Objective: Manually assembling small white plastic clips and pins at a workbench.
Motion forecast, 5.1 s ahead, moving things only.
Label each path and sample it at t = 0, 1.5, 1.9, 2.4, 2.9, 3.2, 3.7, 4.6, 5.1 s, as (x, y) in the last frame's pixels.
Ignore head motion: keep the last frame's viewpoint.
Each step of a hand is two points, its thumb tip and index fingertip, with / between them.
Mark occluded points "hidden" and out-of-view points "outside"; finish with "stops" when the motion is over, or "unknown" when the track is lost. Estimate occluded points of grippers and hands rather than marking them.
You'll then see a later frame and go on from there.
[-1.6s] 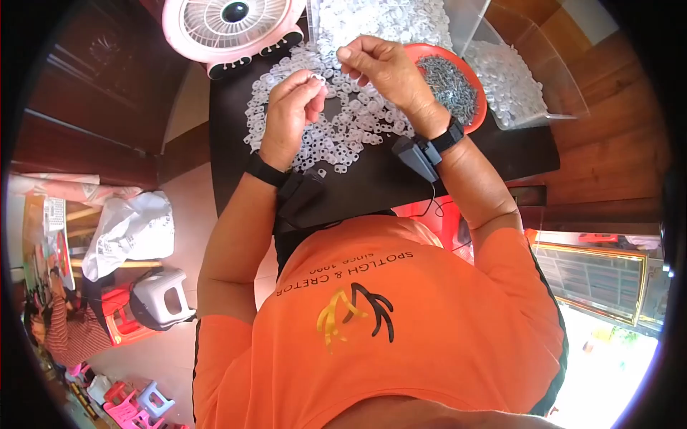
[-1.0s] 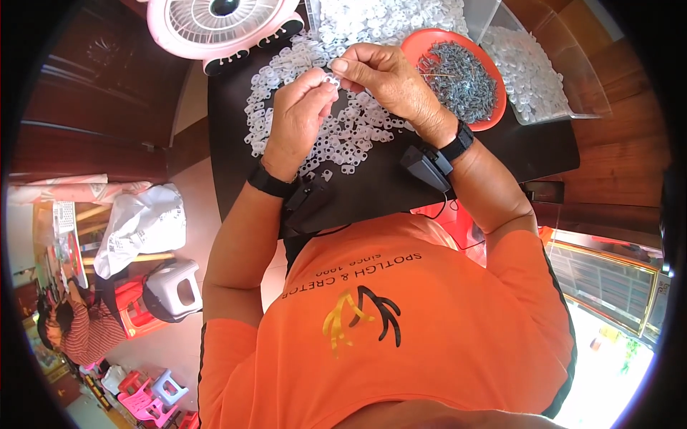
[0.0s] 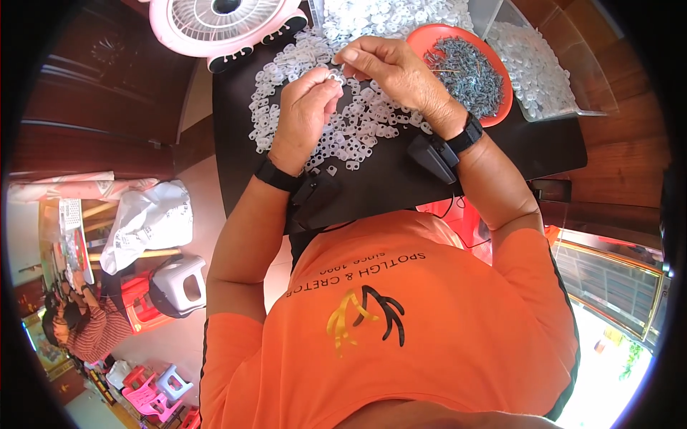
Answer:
white plastic clip base: (335, 76) (305, 67) (309, 68) (314, 69) (312, 69) (317, 72) (317, 69) (323, 72) (327, 75)
white oval plastic cap: hidden hidden hidden hidden hidden hidden (331, 76) (336, 61) (334, 63)
left hand: (334, 80)/(339, 96) (302, 68)/(312, 85) (308, 68)/(316, 83) (311, 70)/(320, 86) (308, 71)/(319, 84) (312, 73)/(322, 84) (310, 71)/(322, 81) (323, 76)/(327, 89) (326, 78)/(331, 91)
right hand: (342, 61)/(341, 67) (344, 80)/(340, 72) (348, 81)/(345, 73) (343, 85)/(342, 76) (346, 89)/(346, 83) (345, 73)/(344, 68) (333, 64)/(329, 63) (345, 56)/(336, 54) (342, 61)/(335, 59)

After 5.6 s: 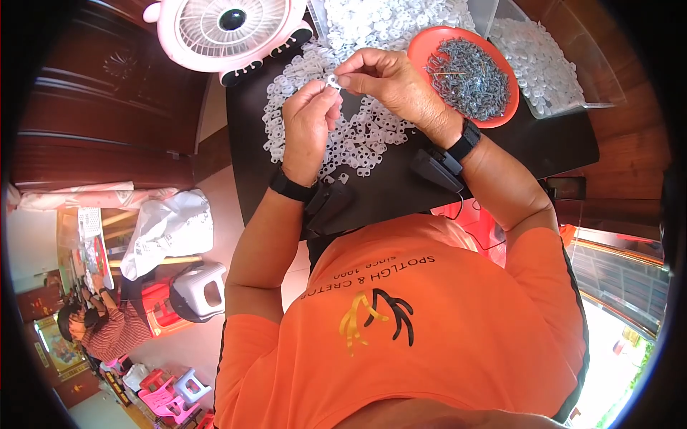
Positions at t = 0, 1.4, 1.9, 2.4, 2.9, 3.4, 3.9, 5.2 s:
left hand: (333, 89)/(341, 99) (329, 85)/(339, 91) (326, 86)/(344, 91) (325, 91)/(343, 101) (309, 83)/(323, 97) (302, 78)/(315, 88) (308, 76)/(321, 86) (324, 85)/(330, 94)
right hand: (343, 82)/(338, 77) (337, 101)/(329, 77) (336, 103)/(334, 83) (337, 100)/(343, 91) (391, 23)/(397, 11) (413, 26)/(412, 20) (360, 76)/(365, 71) (359, 79)/(354, 66)

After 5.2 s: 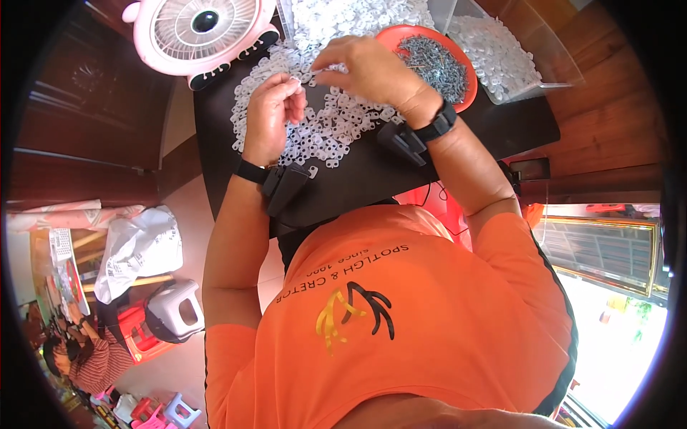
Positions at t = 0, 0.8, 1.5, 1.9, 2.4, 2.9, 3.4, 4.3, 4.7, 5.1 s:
white plastic clip base: (296, 82) (303, 87) (307, 88) (318, 89) (319, 90) (319, 92) (315, 87) (280, 75) (247, 70) (213, 85)
small metal pin: hidden hidden (372, 39) (323, 74) (320, 82) (317, 88) hidden hidden hidden hidden
left hand: (292, 81)/(298, 90) (296, 86)/(300, 95) (301, 86)/(306, 95) (316, 89)/(322, 99) (318, 91)/(322, 102) (320, 95)/(321, 107) (312, 88)/(316, 99) (277, 77)/(286, 85) (244, 73)/(252, 76) (212, 88)/(215, 84)
right hand: (326, 75)/(321, 63) (395, 50)/(400, 51) (379, 38)/(376, 37) (329, 66)/(329, 77) (323, 77)/(330, 90) (321, 85)/(328, 87) (322, 80)/(320, 79) (325, 119)/(315, 114) (325, 171)/(312, 169) (333, 98)/(327, 91)

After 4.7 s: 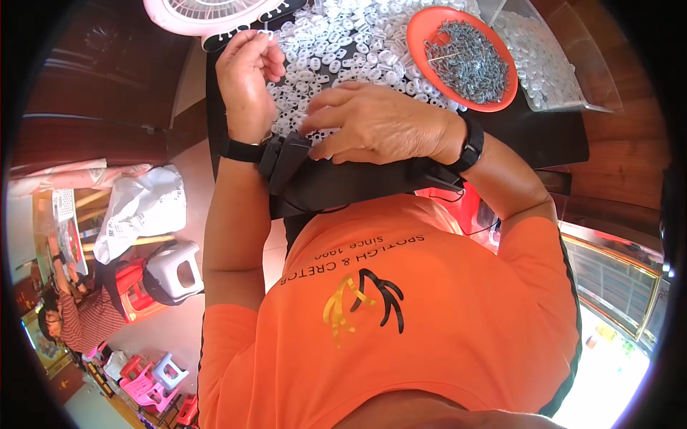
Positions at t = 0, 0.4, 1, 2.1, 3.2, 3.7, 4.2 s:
white plastic clip base: (265, 33) (228, 48) (287, 41) (333, 58) (338, 59) (340, 61) (339, 55)
white oval plastic cap: hidden hidden hidden (349, 42) (348, 50) (346, 48) (340, 53)
left hand: (262, 37)/(271, 40) (225, 50)/(230, 46) (281, 43)/(288, 38) (329, 57)/(334, 66) (335, 61)/(337, 71) stops
right hand: (342, 153)/(328, 149) (361, 74)/(354, 65) (377, 59)/(381, 53) (358, 41)/(349, 35) (358, 49)/(345, 41) (357, 47)/(345, 41) (344, 71)/(341, 51)

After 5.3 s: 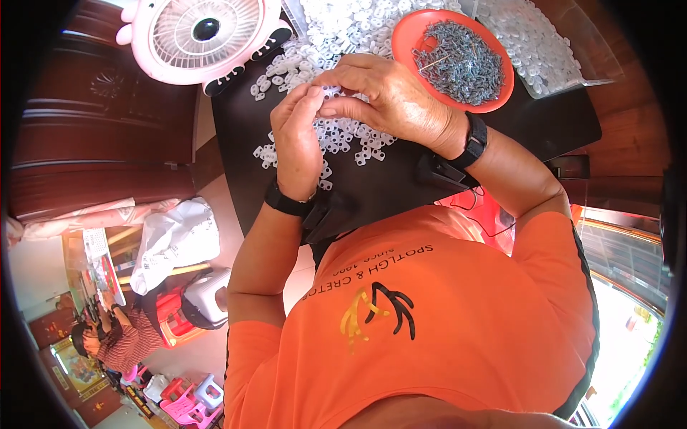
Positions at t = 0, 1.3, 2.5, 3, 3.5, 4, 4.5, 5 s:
white plastic clip base: (331, 92) (334, 95) (326, 93) (329, 90) (323, 88) (320, 89) (307, 82) hidden
white oval plastic cap: (331, 91) (334, 94) (326, 92) (329, 89) (323, 87) (320, 88) (307, 81) hidden
left hand: (313, 90)/(334, 85) (315, 93)/(334, 90) (310, 93)/(324, 94) (318, 90)/(329, 93) (319, 89)/(323, 92) (310, 87)/(324, 97) (296, 86)/(310, 92) (290, 83)/(302, 94)
right hand: (331, 113)/(324, 86) (339, 104)/(319, 86) (337, 99)/(325, 87) (337, 97)/(326, 82) (335, 87)/(326, 82) (348, 67)/(343, 63) (427, 59)/(425, 57) (425, 45)/(425, 43)

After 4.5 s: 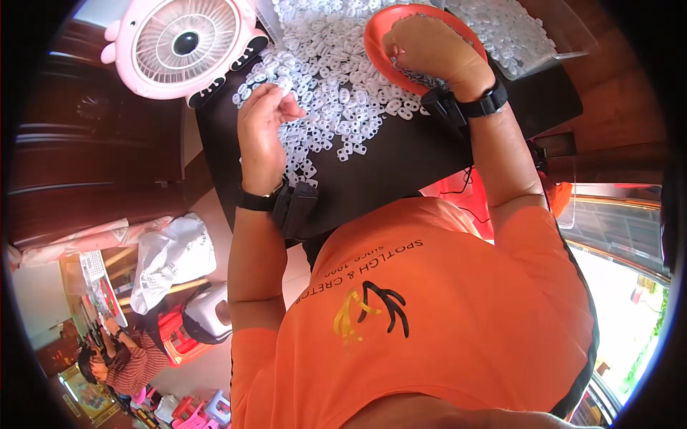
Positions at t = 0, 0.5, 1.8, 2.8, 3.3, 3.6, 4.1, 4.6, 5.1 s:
left hand: (274, 91)/(288, 95) (268, 88)/(281, 98) (288, 91)/(296, 95) unknown
right hand: (399, 53)/(398, 52) (396, 40)/(396, 38) (330, 87)/(324, 81) (336, 87)/(330, 81) (338, 87)/(329, 81) (338, 85)/(331, 80) (330, 88)/(324, 82) (331, 84)/(324, 80) (332, 79)/(327, 75)

